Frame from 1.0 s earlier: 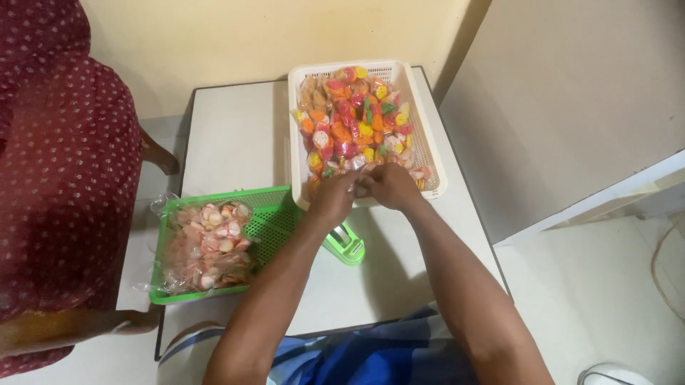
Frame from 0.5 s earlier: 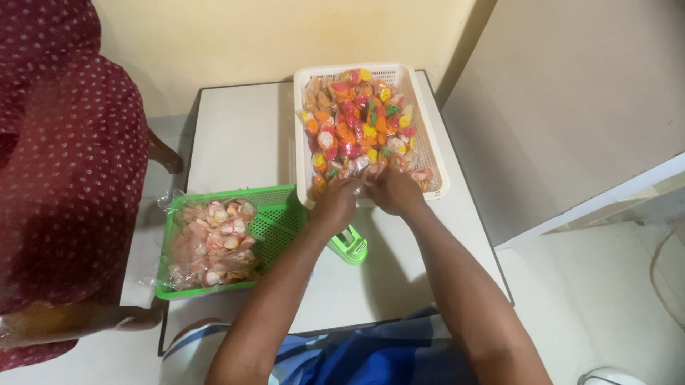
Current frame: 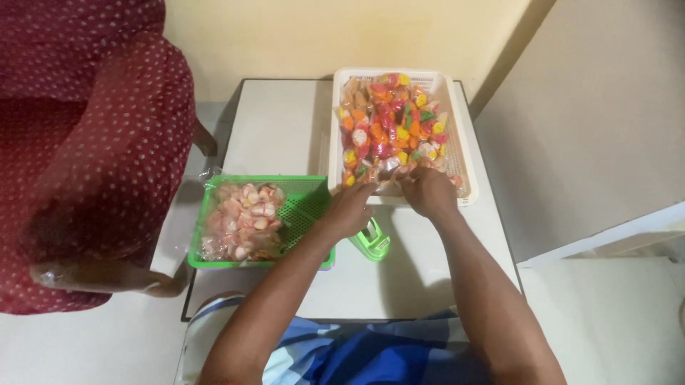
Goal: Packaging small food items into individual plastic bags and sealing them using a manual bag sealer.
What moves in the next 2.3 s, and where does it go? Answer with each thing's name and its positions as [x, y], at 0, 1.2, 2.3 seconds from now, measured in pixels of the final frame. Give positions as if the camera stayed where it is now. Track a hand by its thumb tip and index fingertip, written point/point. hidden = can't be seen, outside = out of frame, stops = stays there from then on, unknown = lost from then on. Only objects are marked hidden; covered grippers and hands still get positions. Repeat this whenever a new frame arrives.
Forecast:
small clear bag of pink-white snacks: [260, 196] [267, 193] [309, 205]
left hand: [370, 209]/[376, 187] [252, 190]/[244, 186] [297, 179]/[297, 182]
right hand: [404, 183]/[410, 180] [286, 204]/[273, 184] [321, 207]/[325, 206]

